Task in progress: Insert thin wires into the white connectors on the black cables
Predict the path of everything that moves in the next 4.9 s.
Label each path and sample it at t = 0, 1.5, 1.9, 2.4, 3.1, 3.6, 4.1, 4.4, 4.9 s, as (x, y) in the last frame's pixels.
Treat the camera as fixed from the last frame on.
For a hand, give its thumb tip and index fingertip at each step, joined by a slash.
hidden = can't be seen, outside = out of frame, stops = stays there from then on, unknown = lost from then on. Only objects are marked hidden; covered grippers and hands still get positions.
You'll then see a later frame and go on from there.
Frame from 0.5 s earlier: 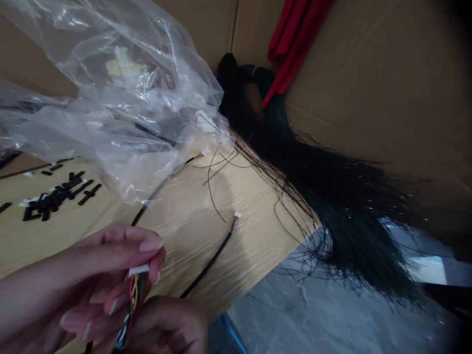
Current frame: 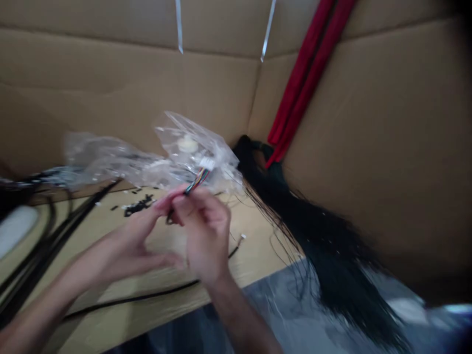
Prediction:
black cable with white connectors: (177, 202) outside hidden hidden hidden hidden hidden hidden hidden
black cable with thin colored wire ends: hidden hidden hidden hidden outside (43, 135) (60, 56) outside hidden
left hand: (178, 250)/(185, 200) outside outside outside outside outside (58, 291)/(55, 273) (35, 283)/(34, 265) unknown
right hand: (170, 189)/(172, 197) outside outside/(2, 286) (10, 285)/(6, 273) outside (4, 140)/(17, 127) outside/(20, 39) outside outside

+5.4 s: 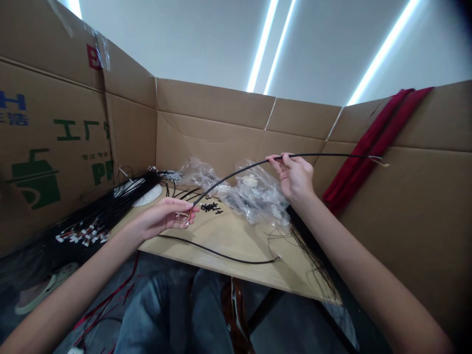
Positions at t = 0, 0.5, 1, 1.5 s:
black cable with thin colored wire ends: (277, 157) (259, 180) (254, 214) (235, 235)
left hand: (192, 205)/(196, 209) (207, 236)/(206, 238) (183, 189)/(187, 186) (181, 210)/(183, 209)
right hand: (285, 148)/(281, 151) (288, 143)/(275, 154) (219, 209)/(226, 218) (214, 231)/(216, 236)

